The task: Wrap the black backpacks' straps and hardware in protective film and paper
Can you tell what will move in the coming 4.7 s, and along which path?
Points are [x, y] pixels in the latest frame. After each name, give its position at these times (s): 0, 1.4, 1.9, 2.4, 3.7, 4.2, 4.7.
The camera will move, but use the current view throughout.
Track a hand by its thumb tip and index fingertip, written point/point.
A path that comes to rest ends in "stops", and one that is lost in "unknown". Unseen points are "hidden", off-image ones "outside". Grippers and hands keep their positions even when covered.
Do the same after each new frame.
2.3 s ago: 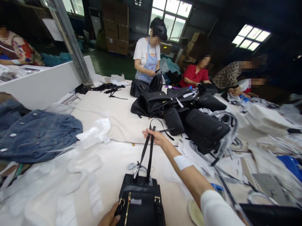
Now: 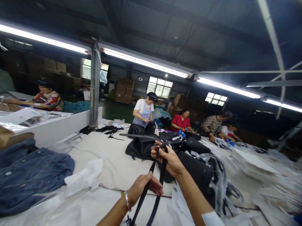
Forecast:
black backpack with gold zipper: [146, 210] outside outside outside outside stops
left hand: [150, 169]/[163, 186] outside outside outside outside outside outside
right hand: [161, 148]/[159, 142] outside outside outside unknown

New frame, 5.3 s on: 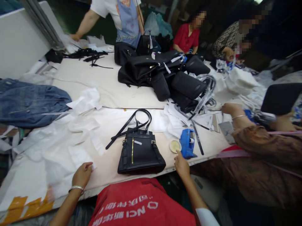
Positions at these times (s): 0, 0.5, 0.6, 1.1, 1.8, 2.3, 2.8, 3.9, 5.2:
clear plastic strap sleeve: [98, 145] [98, 145] [98, 145] [95, 148] [95, 157] [101, 153] [100, 156] [101, 151] [100, 147]
left hand: [91, 166]/[92, 164] [95, 159]/[94, 159] [96, 152]/[94, 152] [88, 145]/[88, 151] [79, 149]/[83, 145] [91, 153]/[94, 150] [91, 151]/[91, 151] [88, 151]/[88, 152] [84, 145]/[86, 147]
right hand: [176, 155]/[176, 151] [173, 154]/[174, 149] [176, 152]/[176, 148] [119, 148]/[122, 156] [92, 155]/[94, 157] [98, 149]/[99, 151] [96, 148]/[97, 152] [97, 148]/[100, 143] [93, 142]/[97, 145]

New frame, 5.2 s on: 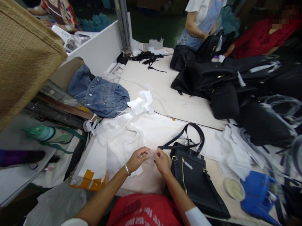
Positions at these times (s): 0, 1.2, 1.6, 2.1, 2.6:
right hand: [153, 152]/[156, 157] [170, 151]/[169, 150] stops

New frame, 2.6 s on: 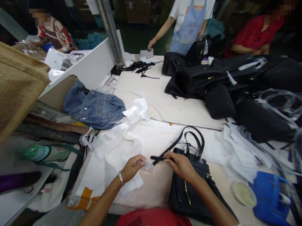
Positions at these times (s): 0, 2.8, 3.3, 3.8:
black backpack with gold zipper: [193, 188] hidden hidden [191, 172]
clear plastic strap sleeve: [148, 165] hidden hidden [147, 172]

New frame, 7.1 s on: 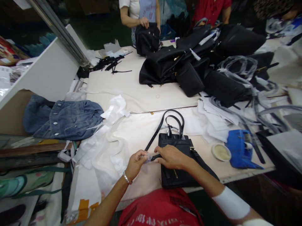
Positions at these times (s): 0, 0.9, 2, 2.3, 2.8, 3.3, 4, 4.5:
black backpack with gold zipper: [180, 163] [179, 164] [179, 163] [177, 162] [174, 162] [176, 163] [178, 161] [180, 161]
clear plastic strap sleeve: [149, 158] [142, 153] [147, 156] [144, 159] [142, 157] [143, 158] [147, 155] [150, 155]
left hand: [147, 157]/[148, 158] [140, 151]/[141, 151] [147, 161]/[148, 163] [146, 158]/[146, 161] [143, 155]/[143, 159] [144, 156]/[144, 159] [146, 153]/[147, 157] [149, 151]/[150, 156]
right hand: [156, 160]/[156, 152] [153, 155]/[153, 153] [150, 154]/[144, 149] [148, 142]/[147, 142] [159, 146]/[160, 145] [158, 150]/[159, 148] [158, 150]/[159, 149] [162, 150]/[163, 150]

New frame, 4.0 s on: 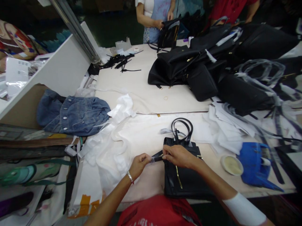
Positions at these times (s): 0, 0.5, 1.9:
left hand: [151, 158]/[151, 162] [154, 156]/[155, 162] [150, 159]/[150, 153]
right hand: [164, 157]/[165, 156] [169, 158]/[169, 157] [160, 162]/[163, 162]

